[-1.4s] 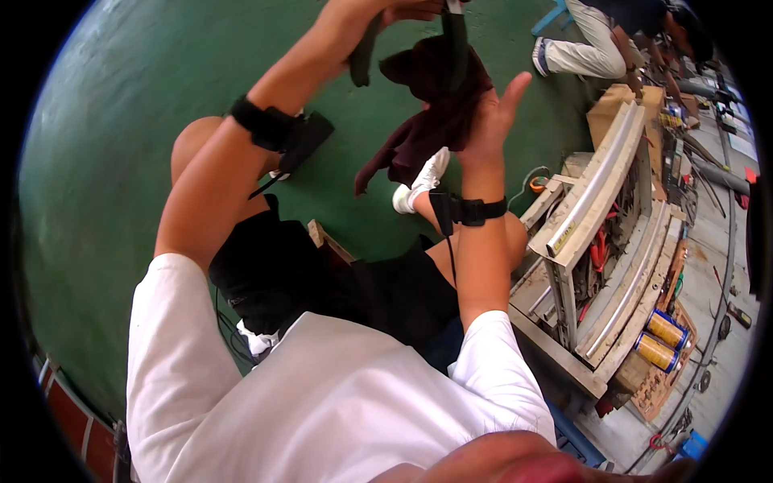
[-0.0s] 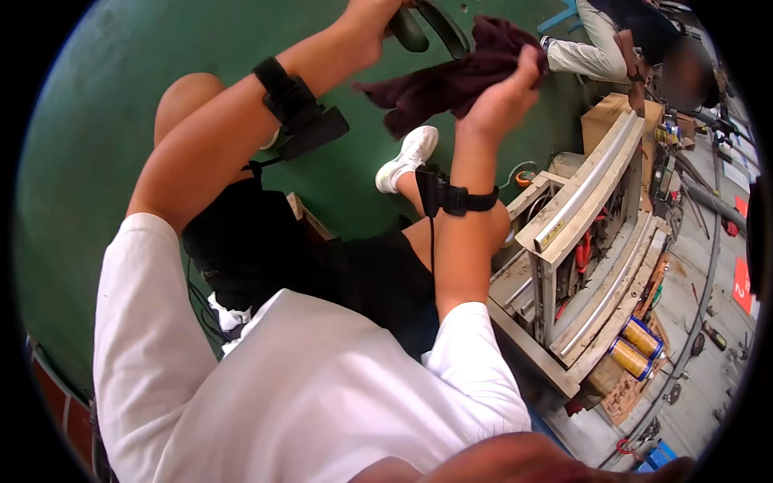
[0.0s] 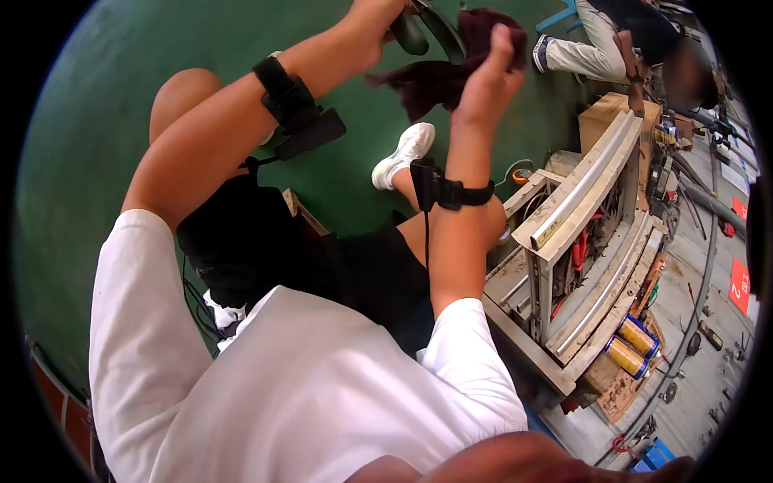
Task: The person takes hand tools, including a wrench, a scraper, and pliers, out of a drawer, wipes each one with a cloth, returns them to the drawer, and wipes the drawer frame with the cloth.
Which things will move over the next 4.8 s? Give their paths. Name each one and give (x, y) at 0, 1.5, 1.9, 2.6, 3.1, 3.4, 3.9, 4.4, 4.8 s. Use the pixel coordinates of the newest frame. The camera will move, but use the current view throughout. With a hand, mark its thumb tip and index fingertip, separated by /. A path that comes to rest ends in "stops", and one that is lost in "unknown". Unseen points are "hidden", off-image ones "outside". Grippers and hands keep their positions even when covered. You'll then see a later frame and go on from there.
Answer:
maroon cloth: (457, 70) (406, 90) (411, 68) (375, 35) outside (417, 4) (378, 4) (468, 14) (450, 51)
large pliers with dark green grips: (430, 22) outside (498, 5) (537, 8) outside (480, 5) (542, 32) (566, 48) (562, 47)
left hand: outside/(414, 3) (467, 7)/outside (476, 54)/(448, 0) outside outside outside outside outside (500, 23)/(534, 0)
right hand: (504, 28)/(498, 22) (422, 40)/(438, 46) (427, 43)/(449, 31) (521, 49)/(512, 44) (486, 54)/(499, 60) (458, 54)/(471, 75) (502, 66)/(510, 93) (495, 80)/(508, 99) (496, 76)/(503, 93)

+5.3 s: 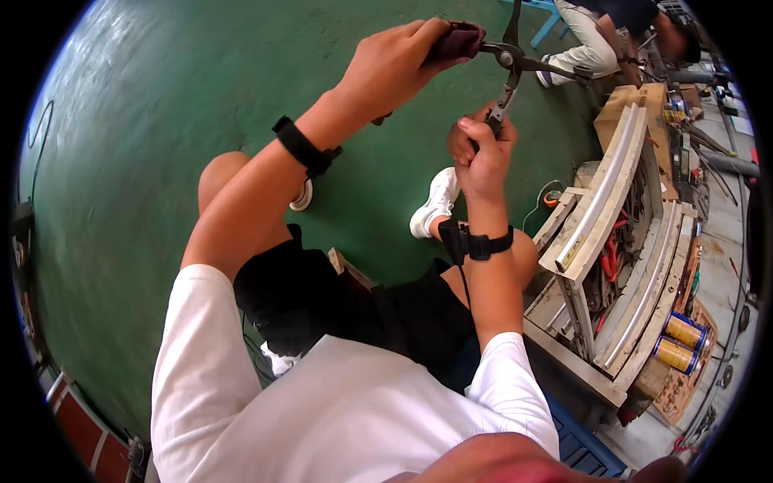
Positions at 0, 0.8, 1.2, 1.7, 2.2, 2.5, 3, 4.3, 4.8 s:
maroon cloth: (454, 45) (447, 50) (404, 82) (355, 35) (372, 78) (363, 108) (369, 75) (398, 118) (425, 93)
large pliers with dark green grips: (507, 66) (498, 74) (473, 63) (518, 60) (442, 68) (454, 73) (447, 76) (462, 67) (462, 78)
left hand: (459, 60)/(450, 30) (448, 67)/(455, 40) (424, 18)/(417, 22) outside outside/(434, 10) (382, 11)/(413, 12) (387, 12)/(397, 8) (444, 66)/(450, 59) (456, 73)/(471, 61)
right hand: (464, 120)/(478, 136) (461, 117)/(469, 137) (452, 116)/(462, 136) (486, 105)/(494, 123) (446, 117)/(457, 131) (470, 124)/(476, 139) (458, 115)/(472, 131) (454, 98)/(464, 122) (450, 101)/(456, 121)

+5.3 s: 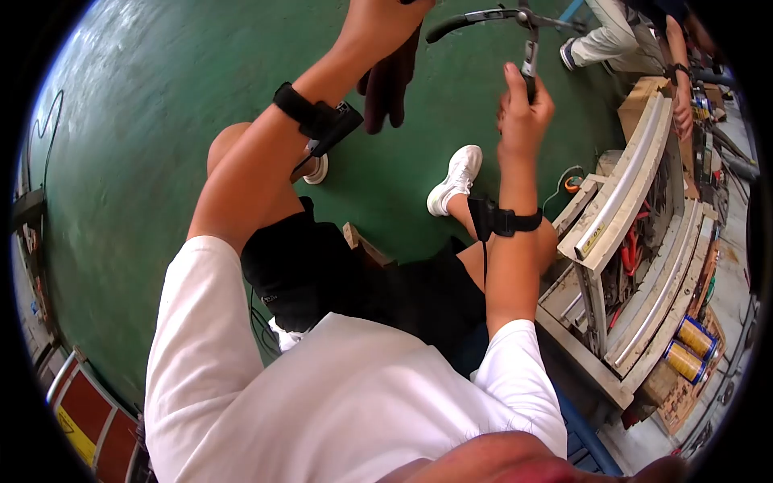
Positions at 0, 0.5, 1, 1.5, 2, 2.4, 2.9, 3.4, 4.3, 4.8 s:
maroon cloth: (389, 78) (425, 11) (411, 122) (407, 133) (421, 128) (412, 163) (431, 149) (431, 136) (495, 97) (443, 130)
large pliers with dark green grips: (522, 24) (538, 29) (543, 41) (517, 46) (534, 54) (547, 127) (689, 260) (656, 253) (650, 249) hidden
left hand: outside (452, 23)/(449, 22) (494, 80)/(476, 71) (505, 131)/(482, 71) (506, 137)/(527, 74) (511, 193)/(535, 153) (499, 136)/(522, 135) (493, 112)/(510, 107) (498, 109)/(511, 104) (537, 98)/(523, 87)
right hand: (508, 67)/(509, 86) (514, 79)/(518, 99) (515, 81)/(513, 93) (512, 82)/(504, 74) (513, 85)/(548, 56) (508, 159)/(546, 134) (671, 276)/(668, 277) (646, 261)/(651, 279) (639, 255)/(650, 263) (663, 257)/(660, 248)

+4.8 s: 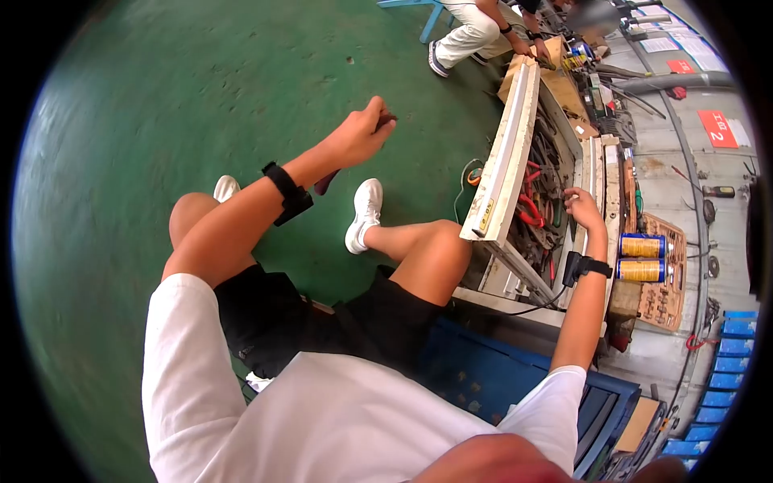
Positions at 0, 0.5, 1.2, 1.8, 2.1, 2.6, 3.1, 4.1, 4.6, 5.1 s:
maroon cloth: (329, 179) (480, 274) (493, 231) (488, 245) (513, 287) (509, 285) (505, 283) (517, 297) (516, 316) (511, 311)
left hand: (395, 124)/(382, 119) (522, 278)/(507, 257) (465, 185)/(460, 173) (475, 190)/(465, 192) (483, 191)/(475, 200) (497, 208)/(480, 211) (496, 212)/(481, 216) (491, 222)/(486, 218) stops
right hand: (572, 200)/(567, 193) (443, 270)/(452, 252) (481, 261)/(501, 246) (474, 263)/(500, 257) (523, 279)/(540, 289) (524, 285)/(542, 286) (522, 282)/(539, 281) (533, 292)/(550, 290) (545, 310)/(558, 302) (540, 309)/(552, 301)

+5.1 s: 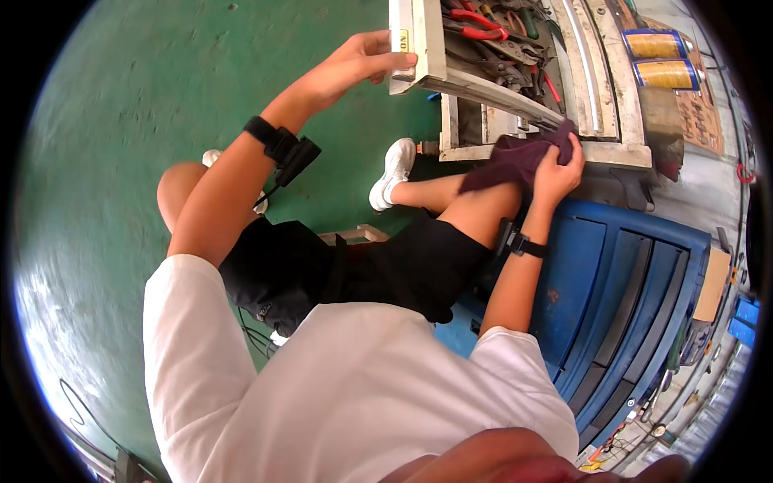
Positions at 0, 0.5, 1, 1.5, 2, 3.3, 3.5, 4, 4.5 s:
maroon cloth: (522, 159) (512, 158) (507, 162) (505, 156) (498, 156) (344, 95) (347, 82) (344, 84) (346, 127)
bare steel slip-joint pliers: hidden hidden hidden hidden hidden (496, 65) (476, 49) (529, 60) (478, 112)
left hand: (414, 62)/(416, 53) (414, 57)/(416, 52) (415, 65)/(414, 58) (418, 63)/(412, 60) (415, 65)/(412, 60) (347, 102)/(350, 78) (340, 84)/(347, 62) (323, 93)/(343, 58) (326, 134)/(361, 69)
right hand: (558, 146)/(570, 132) (552, 139)/(565, 119) (543, 128)/(549, 109) (540, 124)/(539, 101) (534, 122)/(529, 96) (500, 70)/(507, 61) (489, 68)/(498, 55) (538, 83)/(550, 83) (468, 120)/(492, 113)

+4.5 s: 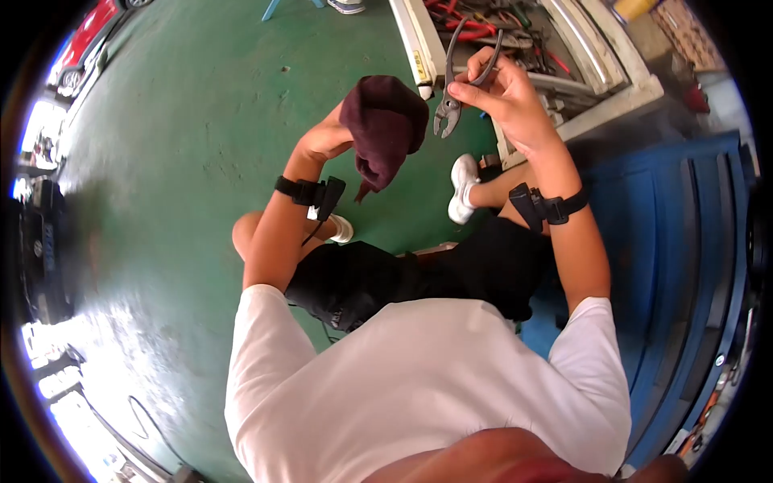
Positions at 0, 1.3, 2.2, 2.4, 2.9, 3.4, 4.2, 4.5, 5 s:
maroon cloth: (384, 126) (336, 110) (368, 115) (365, 112) (367, 99) (374, 125) (345, 127) (328, 129) (355, 105)
bare steel slip-joint pliers: (461, 82) (367, 87) (390, 83) (391, 83) (373, 56) (392, 84) (367, 108) (381, 89) (376, 102)
left hand: (367, 128)/(386, 86) (334, 124)/(344, 92) (361, 125)/(373, 93) (361, 122)/(371, 92) (361, 112)/(361, 82) (372, 136)/(379, 121) (356, 132)/(353, 112) (340, 151)/(344, 120) (370, 131)/(371, 104)
right hand: (456, 90)/(473, 79) (378, 70)/(383, 48) (399, 58)/(400, 46) (416, 38)/(422, 25) (379, 90)/(379, 83) (394, 103)/(394, 115) (375, 141)/(375, 137) (379, 115)/(377, 111) (384, 118)/(383, 115)

